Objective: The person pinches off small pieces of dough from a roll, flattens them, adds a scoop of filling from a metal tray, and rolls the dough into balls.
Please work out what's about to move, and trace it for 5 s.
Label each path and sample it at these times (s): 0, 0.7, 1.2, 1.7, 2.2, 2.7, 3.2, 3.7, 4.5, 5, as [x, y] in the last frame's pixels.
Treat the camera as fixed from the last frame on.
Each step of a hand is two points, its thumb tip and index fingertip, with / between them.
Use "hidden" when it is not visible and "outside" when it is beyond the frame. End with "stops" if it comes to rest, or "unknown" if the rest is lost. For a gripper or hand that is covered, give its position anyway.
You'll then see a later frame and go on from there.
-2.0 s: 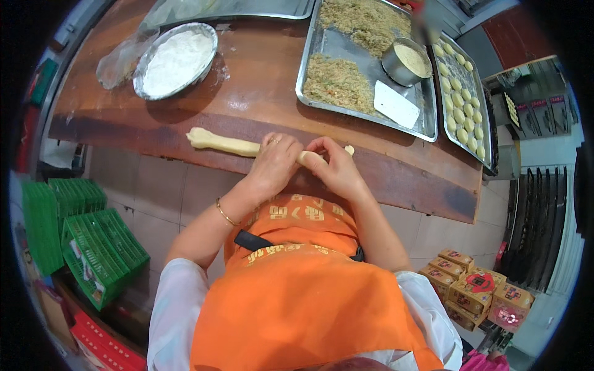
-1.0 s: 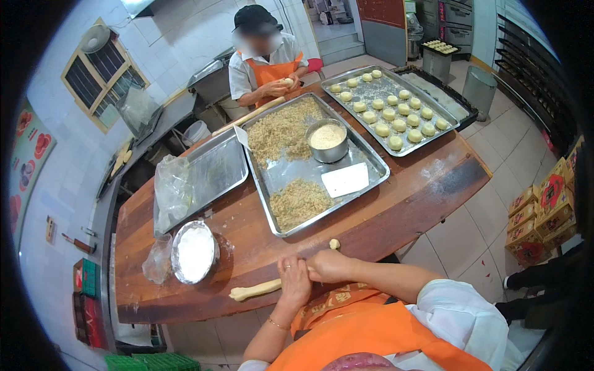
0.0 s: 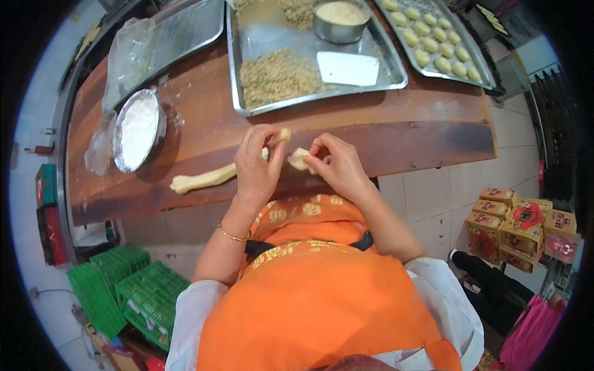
dough piece / round filled bun: [300, 160] [312, 169] [306, 173] hidden hidden hidden hidden hidden hidden hidden
left hand: [281, 142]/[277, 132] [311, 143]/[318, 129] [330, 139]/[340, 110] [337, 161]/[343, 126] [344, 161]/[341, 132] [338, 156]/[336, 130] [338, 157]/[338, 132] [341, 156]/[341, 131] [339, 156]/[339, 129] [338, 157]/[335, 133]
right hand: [311, 158]/[313, 154] [360, 145]/[353, 140] [371, 136]/[366, 133] [361, 140]/[355, 141] [268, 87]/[285, 68] [280, 72]/[288, 74] [280, 53]/[285, 57] [288, 46]/[295, 61] [307, 33]/[303, 55] [309, 33]/[300, 50]

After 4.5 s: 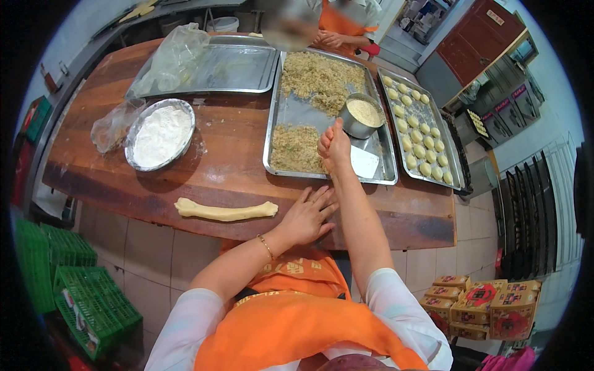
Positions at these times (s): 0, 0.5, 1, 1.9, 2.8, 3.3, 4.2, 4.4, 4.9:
dough piece / round filled bun: hidden hidden hidden [307, 232] [303, 144] [308, 136] [308, 143] [313, 139] [301, 135]
portion of brown filling: [327, 145] [325, 144] [323, 143] [334, 146] [309, 143] hidden hidden [314, 139] [302, 135]
left hand: [332, 226]/[337, 204] [330, 227]/[333, 207] [329, 225]/[332, 206] [303, 229]/[314, 214] [295, 132]/[307, 130] [307, 133]/[311, 129] [301, 126]/[316, 129] [298, 119]/[311, 121] [283, 119]/[294, 121]
right hand: [338, 120]/[329, 137] [338, 119]/[327, 131] [321, 131]/[314, 126] [346, 125]/[335, 140] [308, 151]/[312, 134] [314, 144]/[315, 137] [314, 147]/[312, 138] [332, 118]/[332, 103] [322, 124]/[327, 103]

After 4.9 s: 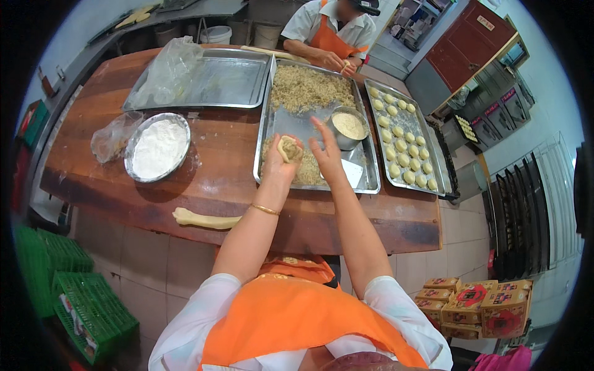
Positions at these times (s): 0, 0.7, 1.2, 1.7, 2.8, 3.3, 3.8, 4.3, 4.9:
dough piece / round filled bun: [289, 149] [300, 148] [297, 151] [296, 156] [297, 164] [300, 163] [308, 167] [315, 168] [313, 178]
portion of brown filling: [291, 148] [302, 146] hidden hidden [298, 161] hidden hidden hidden hidden
left hand: [273, 134]/[282, 136] [286, 134]/[296, 133] [279, 135]/[293, 138] [286, 140]/[295, 140] [281, 146]/[299, 148] [288, 155]/[306, 152] [291, 159]/[309, 160] [298, 159]/[313, 161] [303, 165]/[316, 166]
right hand: [308, 140]/[313, 119] [313, 135]/[320, 117] [294, 152]/[294, 134] [290, 159]/[291, 136] [287, 181]/[291, 141] [298, 153]/[293, 150] [300, 156]/[295, 147] [313, 153]/[298, 148] [319, 163]/[298, 155]

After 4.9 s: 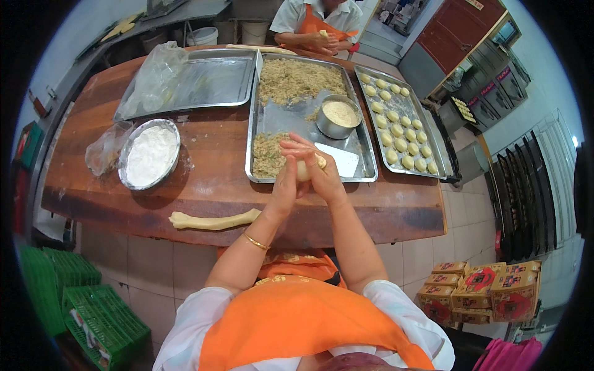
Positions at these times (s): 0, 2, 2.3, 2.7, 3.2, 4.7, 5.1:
dough piece / round filled bun: [303, 170] [306, 173] [306, 176] [302, 175] [306, 170] [295, 201] [287, 221]
small dough nub: [321, 161] [329, 160] [329, 161] [321, 160] [325, 164] [312, 192] [318, 213]
left hand: [292, 157]/[307, 157] [291, 166]/[306, 166] [293, 166]/[307, 168] [290, 160]/[309, 164] [291, 161]/[304, 160] [304, 212]/[309, 196] [294, 218]/[299, 206]
right hand: [308, 153]/[287, 147] [314, 154]/[286, 143] [319, 157]/[286, 152] [307, 156]/[287, 155] [311, 166]/[316, 162] [306, 197]/[307, 189] [325, 217]/[323, 206]

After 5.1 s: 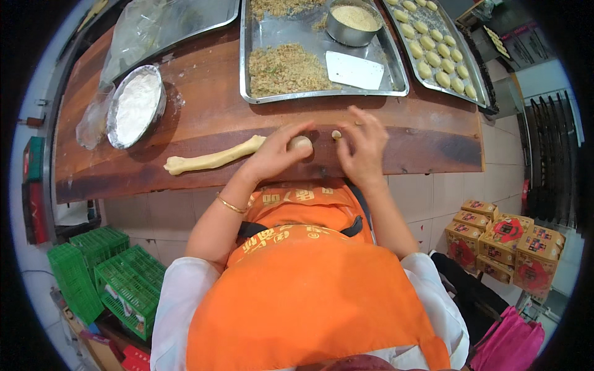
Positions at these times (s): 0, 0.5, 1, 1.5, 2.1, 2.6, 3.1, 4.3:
dough piece / round filled bun: [300, 146] [299, 151] [298, 150] [303, 147] [301, 145] [308, 142] [359, 98] hidden
left hand: [305, 142]/[312, 126] [326, 122]/[332, 102] [324, 120]/[330, 101] [269, 120]/[280, 110] [306, 154]/[303, 124] [300, 132]/[311, 131] [312, 127]/[313, 105] [238, 87]/[238, 85]
right hand: [346, 139]/[342, 125] [375, 153]/[373, 143] [386, 162]/[382, 151] [360, 195]/[365, 195] [379, 199]/[379, 202] [355, 180]/[363, 159] [347, 114]/[352, 82] [428, 22]/[429, 20]

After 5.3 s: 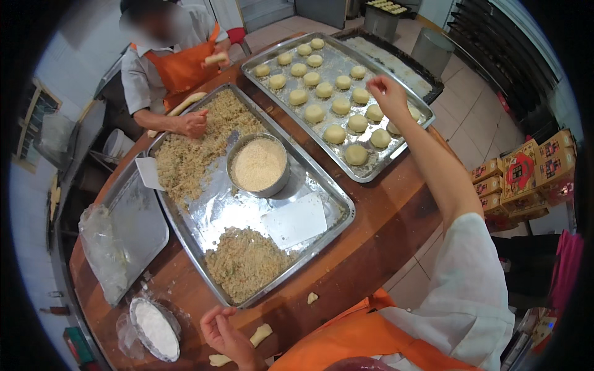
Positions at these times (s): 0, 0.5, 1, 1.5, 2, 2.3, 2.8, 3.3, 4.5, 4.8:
left hand: [218, 317]/[217, 311] [250, 347]/[243, 341] [257, 340]/[244, 333] [261, 336]/[249, 331] [261, 334]/[251, 327] [262, 333]/[252, 327] [260, 335]/[252, 331] [257, 335]/[249, 330] [258, 326]/[256, 325] [259, 332]/[244, 321]
right hand: [366, 86]/[366, 84] [364, 238]/[363, 238] [295, 314]/[291, 312] [265, 331]/[257, 328] [266, 331]/[260, 326] [266, 330]/[259, 324] [266, 342]/[257, 332] [255, 324]/[255, 323] [266, 334]/[268, 332] [281, 326]/[259, 321]

